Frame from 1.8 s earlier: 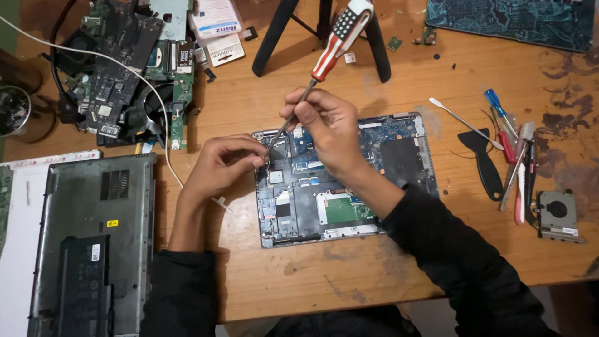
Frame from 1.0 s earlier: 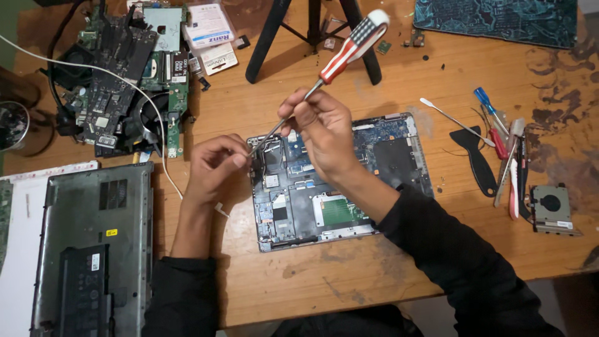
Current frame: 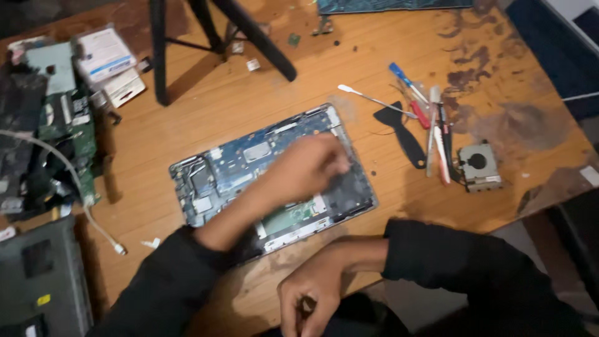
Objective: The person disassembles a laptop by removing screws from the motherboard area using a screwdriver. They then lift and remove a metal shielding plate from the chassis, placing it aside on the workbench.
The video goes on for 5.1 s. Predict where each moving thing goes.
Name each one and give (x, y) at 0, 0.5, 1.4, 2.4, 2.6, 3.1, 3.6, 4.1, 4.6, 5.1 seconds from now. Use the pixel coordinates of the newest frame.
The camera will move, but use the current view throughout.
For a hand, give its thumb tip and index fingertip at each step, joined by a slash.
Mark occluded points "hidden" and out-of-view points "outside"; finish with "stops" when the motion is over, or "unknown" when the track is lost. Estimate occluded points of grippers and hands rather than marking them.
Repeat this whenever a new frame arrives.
left hand: (344, 168)/(341, 163) (390, 177)/(395, 174) (394, 154)/(395, 150) (189, 219)/(185, 202) (190, 218)/(187, 202) (190, 216)/(184, 205) (190, 217)/(185, 204) (190, 218)/(184, 203) (185, 218)/(180, 202) (155, 207)/(159, 197)
right hand: outside (321, 331)/(319, 324) (317, 335)/(318, 332) (274, 212)/(268, 222) (273, 214)/(269, 225) (272, 218)/(269, 230) (272, 219)/(269, 231) (273, 218)/(268, 229) (273, 215)/(268, 227) (274, 213)/(270, 226)

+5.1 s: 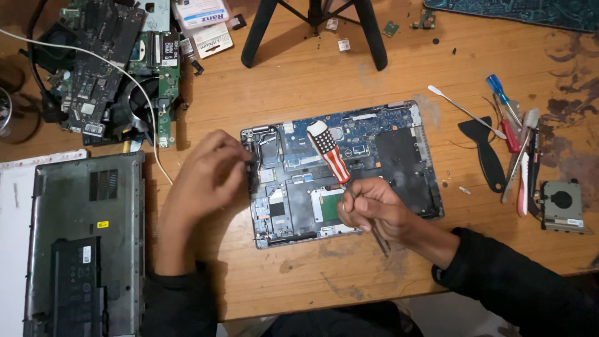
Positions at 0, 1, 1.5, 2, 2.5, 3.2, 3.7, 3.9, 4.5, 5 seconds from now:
screwdriver with stars-and-stripes handle: (344, 180) (323, 144) (296, 101) (310, 92) (358, 126) (350, 143) (348, 144) stops
small green wireless card with antenna wires: (266, 175) (266, 175) (266, 175) (266, 173) (257, 162) (256, 163) (249, 159) (239, 148) (239, 154) (229, 132)
left hand: (240, 166)/(245, 157) (261, 190)/(257, 160) (264, 190)/(259, 161) (259, 174)/(250, 164) (256, 167)/(252, 160) (258, 166)/(252, 163) (247, 164)/(243, 157) (243, 151)/(239, 145) (254, 152)/(253, 148) (255, 139)/(254, 138)
right hand: (362, 201)/(352, 212) (300, 155)/(296, 157) (279, 125)/(278, 128) (294, 115)/(292, 121) (340, 148)/(334, 152) (334, 166)/(327, 169) (334, 167)/(328, 170) (333, 167)/(328, 171) stops

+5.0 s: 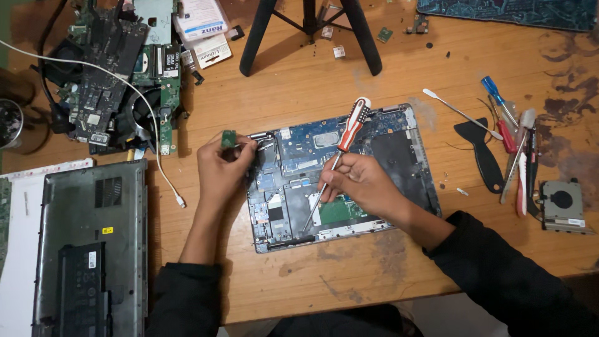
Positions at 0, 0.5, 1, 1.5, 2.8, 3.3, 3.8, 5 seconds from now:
screwdriver with stars-and-stripes handle: (341, 151) (341, 152) (342, 152) (341, 150) (341, 149) (339, 150) (340, 151) (452, 68)
small green wireless card with antenna wires: (228, 139) (244, 114) (258, 117) (238, 97) (267, 82) (269, 81) stops
left hand: (253, 145)/(251, 144) (254, 144)/(250, 141) (256, 139)/(253, 138) (250, 129)/(252, 133) (268, 132)/(264, 129) (271, 123)/(264, 129) (272, 118)/(262, 128) (272, 117)/(264, 126)
right hand: (327, 174)/(322, 178) (327, 175)/(322, 179) (327, 175)/(322, 178) (327, 174)/(322, 178) (327, 173)/(321, 177) (326, 175)/(321, 178) (326, 175)/(322, 180) (437, 74)/(427, 82)

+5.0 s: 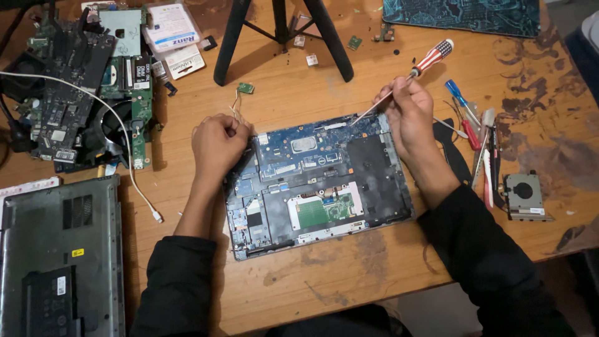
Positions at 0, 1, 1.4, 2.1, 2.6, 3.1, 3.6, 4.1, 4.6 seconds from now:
screwdriver with stars-and-stripes handle: (414, 74) (426, 92) (437, 135) (429, 146) (430, 152) (427, 154) (420, 159) (426, 159) (421, 165)
left hand: (247, 124)/(239, 134) (254, 119)/(229, 140) (262, 114)/(238, 132) (358, 243)/(348, 223) (355, 240)/(344, 225) (369, 234)/(352, 218) (400, 171)/(402, 167) (403, 170)/(405, 168) (414, 176)/(394, 171)
right hand: (401, 80)/(392, 87) (402, 120)/(400, 124) (411, 149)/(419, 149) (407, 159)/(417, 157) (400, 168)/(411, 161) (400, 169)/(412, 163) (397, 172)/(411, 161) (420, 165)/(431, 153) (407, 173)/(413, 161)

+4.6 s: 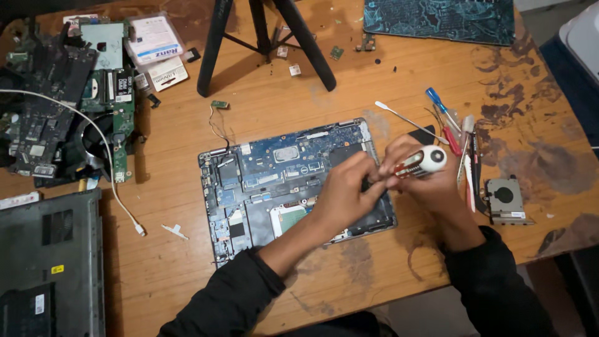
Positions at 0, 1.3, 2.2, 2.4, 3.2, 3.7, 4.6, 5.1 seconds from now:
screwdriver with stars-and-stripes handle: (398, 171) (424, 140) (509, 119) (501, 120) (426, 164) (412, 181) (423, 194) (419, 206)
left hand: (393, 182)/(373, 177) (381, 174)/(383, 164) (410, 210)/(414, 203) (410, 210)/(413, 204) (365, 194)/(371, 187) (387, 210)/(391, 203) (389, 220)/(385, 212) (382, 222)/(387, 215)
right hand: (385, 179)/(391, 168) (414, 150)/(406, 143) (485, 131)/(476, 125) (480, 134)/(471, 128) (416, 177)/(414, 179) (403, 191)/(404, 194) (427, 215)/(418, 192) (433, 209)/(410, 207)

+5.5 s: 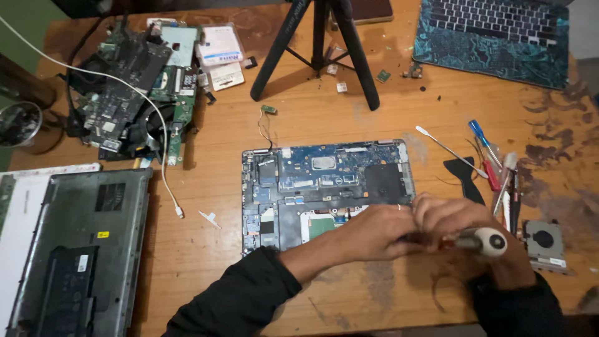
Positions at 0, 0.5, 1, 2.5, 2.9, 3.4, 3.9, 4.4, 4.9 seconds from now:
screwdriver with stars-and-stripes handle: (449, 242) (454, 232) (445, 235) (451, 231) (450, 206) (494, 206) (582, 185) (579, 181) (463, 190)
left hand: (420, 252)/(420, 241) (424, 251)/(421, 239) (433, 252)/(424, 241) (437, 251)/(433, 236) (399, 201)/(407, 200) (426, 234)/(426, 231) (436, 220)/(438, 217) (442, 222)/(450, 219) (311, 205)/(314, 199)
right hand: (457, 244)/(438, 249) (445, 249)/(433, 234) (534, 206)/(501, 176) (434, 246)/(437, 235) (450, 219)/(435, 214) (486, 210)/(474, 206) (548, 192)/(542, 188) (551, 191)/(545, 180) (445, 202)/(449, 193)

